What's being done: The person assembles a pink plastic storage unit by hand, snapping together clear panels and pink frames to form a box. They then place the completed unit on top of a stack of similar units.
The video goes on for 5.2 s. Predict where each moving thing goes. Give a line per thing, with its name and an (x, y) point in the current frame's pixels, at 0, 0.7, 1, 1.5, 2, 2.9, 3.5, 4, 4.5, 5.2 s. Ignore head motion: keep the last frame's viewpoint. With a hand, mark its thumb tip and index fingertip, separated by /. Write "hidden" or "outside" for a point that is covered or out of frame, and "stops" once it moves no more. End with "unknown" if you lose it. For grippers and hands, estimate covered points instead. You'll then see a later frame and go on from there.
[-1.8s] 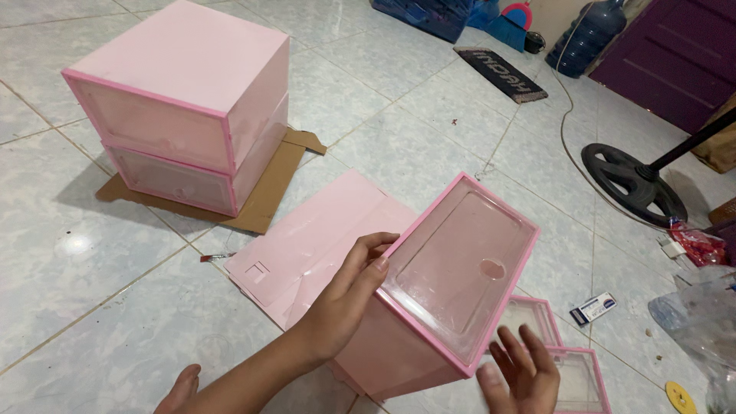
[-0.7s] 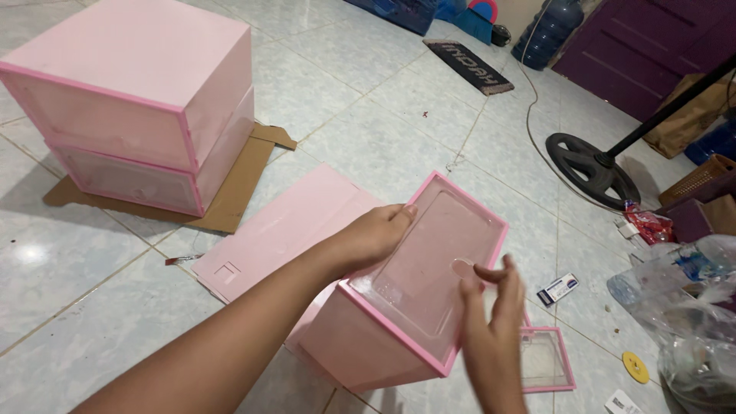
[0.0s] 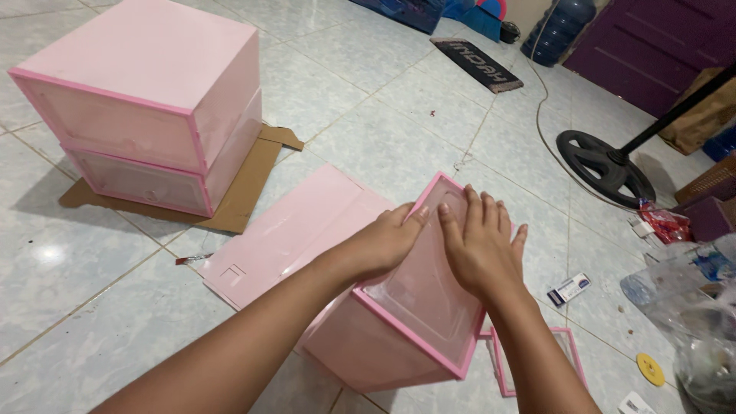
pink storage box with clear door: (408, 297) (397, 316) (400, 309) (399, 312) (422, 348) (426, 335) (453, 298) (440, 298) (427, 299) (438, 307)
left hand: (424, 211)/(419, 208) (433, 238)/(414, 236) (437, 233)/(417, 242) (441, 236)/(419, 235) (455, 276)/(435, 263) (368, 247)/(342, 222) (408, 231)/(395, 181) (389, 230)/(391, 209) (395, 235)/(389, 206) (392, 241)/(378, 203)
right hand: (444, 211)/(473, 187) (467, 292)/(501, 245) (473, 297)/(508, 246) (467, 299)/(507, 256) (493, 312)/(510, 256) (507, 259)/(495, 273) (560, 256)/(583, 246) (509, 276)/(529, 256) (509, 268)/(526, 253) (541, 338)/(537, 317)

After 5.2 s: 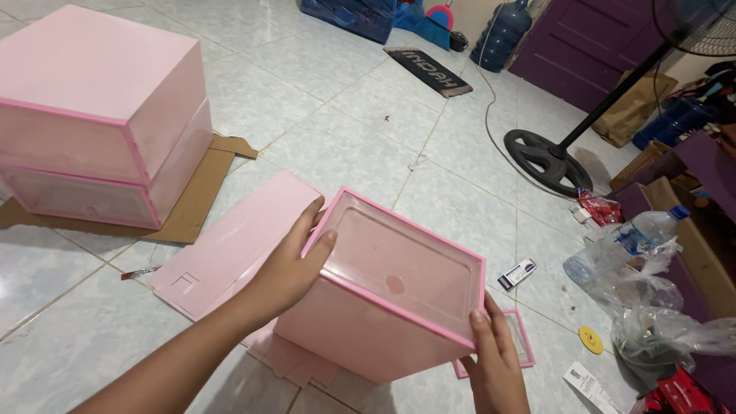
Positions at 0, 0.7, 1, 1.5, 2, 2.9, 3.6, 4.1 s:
pink storage box with clear door: (384, 293) (398, 218) (456, 175) (490, 165) (358, 233) (426, 209) (379, 289) (359, 277)
left hand: (332, 234)/(322, 201) (289, 236)/(288, 230) (283, 241)/(284, 237) (293, 251)/(300, 246) (244, 207)/(248, 177) (312, 226)/(276, 130) (313, 241)/(319, 185) (304, 252)/(306, 219)
right hand: (479, 313)/(479, 295) (452, 344)/(491, 328) (458, 338)/(493, 337) (488, 335)/(529, 325) (439, 316)/(476, 285) (515, 282)/(588, 257) (491, 307)/(499, 274) (449, 303)/(449, 287)

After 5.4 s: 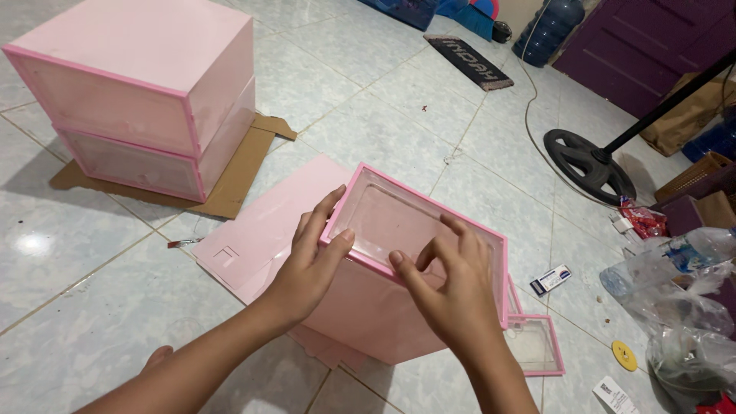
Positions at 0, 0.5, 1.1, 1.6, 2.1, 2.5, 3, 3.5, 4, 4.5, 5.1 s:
pink storage box with clear door: (397, 267) (391, 267) (393, 268) (393, 267) (393, 266) (393, 268) (398, 271) (400, 268) (387, 265) (391, 285) (380, 270)
left hand: (349, 235)/(341, 190) (345, 234)/(341, 190) (344, 231)/(340, 188) (345, 235)/(340, 191) (356, 282)/(374, 240) (359, 274)/(370, 240) (362, 270)/(373, 243) (364, 269)/(378, 236) (335, 242)/(347, 219) (336, 196)/(346, 201) (328, 168)/(315, 198)
right hand: (394, 262)/(424, 269) (398, 277)/(407, 279) (389, 296)/(404, 274) (389, 302)/(410, 289) (386, 297)/(414, 280) (404, 306)/(416, 271) (466, 281)/(476, 252) (444, 273)/(452, 247) (398, 291)/(413, 279) (493, 253)/(515, 236) (444, 216)/(445, 226)

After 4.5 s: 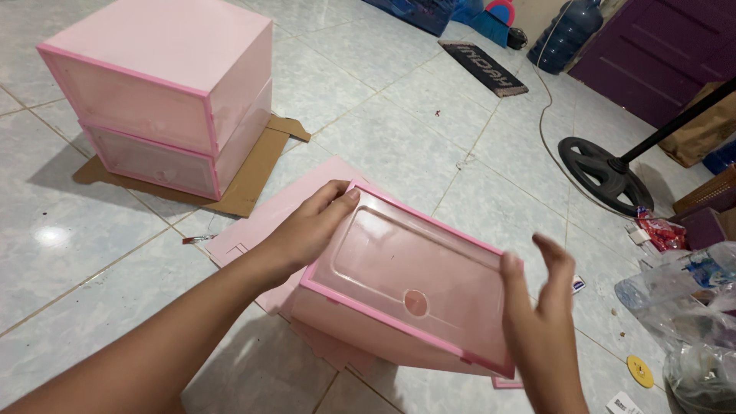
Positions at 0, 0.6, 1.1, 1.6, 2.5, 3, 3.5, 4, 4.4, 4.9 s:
pink storage box with clear door: (403, 285) (389, 273) (392, 278) (401, 237) outside outside (238, 19) (243, 40) (237, 40) (219, 41)
left hand: (351, 195)/(360, 201) (343, 168)/(329, 197) (336, 176)/(325, 210) (311, 119)/(347, 168) unknown
right hand: (507, 256)/(529, 240) (456, 219)/(457, 228) (461, 234)/(498, 251) (517, 202)/(496, 235) unknown

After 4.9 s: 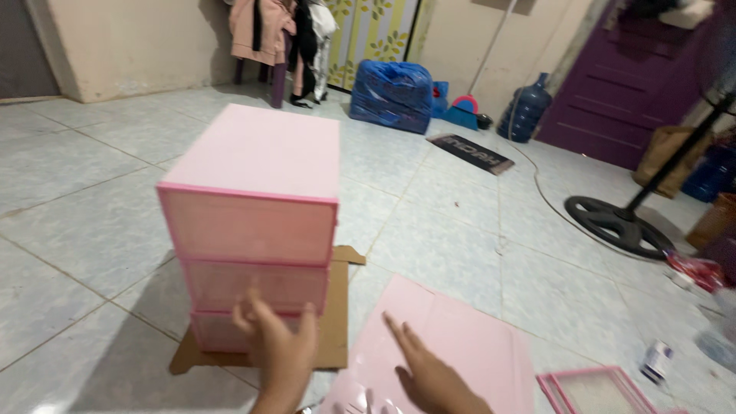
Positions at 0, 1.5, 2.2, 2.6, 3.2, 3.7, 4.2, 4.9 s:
pink foldable plastic sheet: (443, 345) (446, 400) (465, 409) (458, 403) (480, 379) (630, 372) (685, 378) (620, 406)
left hand: (308, 306)/(248, 279) (378, 411)/(349, 391) (409, 390)/(406, 365) (407, 369)/(400, 367) (447, 367)/(424, 351) (618, 316)/(578, 289) (624, 288)/(587, 300) (538, 318)/(540, 334)
right hand: (399, 367)/(388, 312) outside outside outside outside outside outside outside

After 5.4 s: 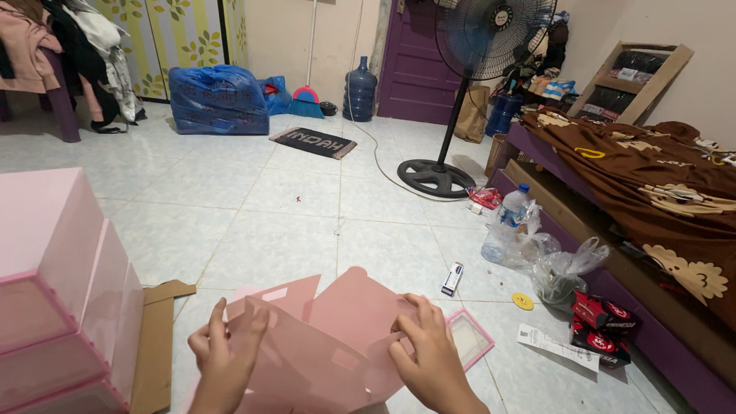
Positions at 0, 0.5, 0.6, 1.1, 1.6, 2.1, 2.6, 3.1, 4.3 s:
pink foldable plastic sheet: (322, 345) (317, 353) (316, 354) (314, 347) (310, 354) (370, 319) (432, 221) (498, 206) (374, 200)
left hand: (263, 317)/(223, 304) (312, 329)/(248, 287) (307, 334)/(252, 287) (252, 327)/(205, 299) (264, 325)/(240, 298) (316, 371)/(270, 299) (335, 315)/(364, 256) (382, 251)/(399, 232) (258, 209)/(244, 190)
right hand: (394, 344)/(395, 332) (344, 368)/(353, 343) (342, 366)/(356, 317) (383, 341)/(405, 296) (371, 343)/(367, 345) (445, 340)/(427, 333) (503, 277)/(463, 257) (497, 292)/(552, 263) (520, 199)/(514, 188)

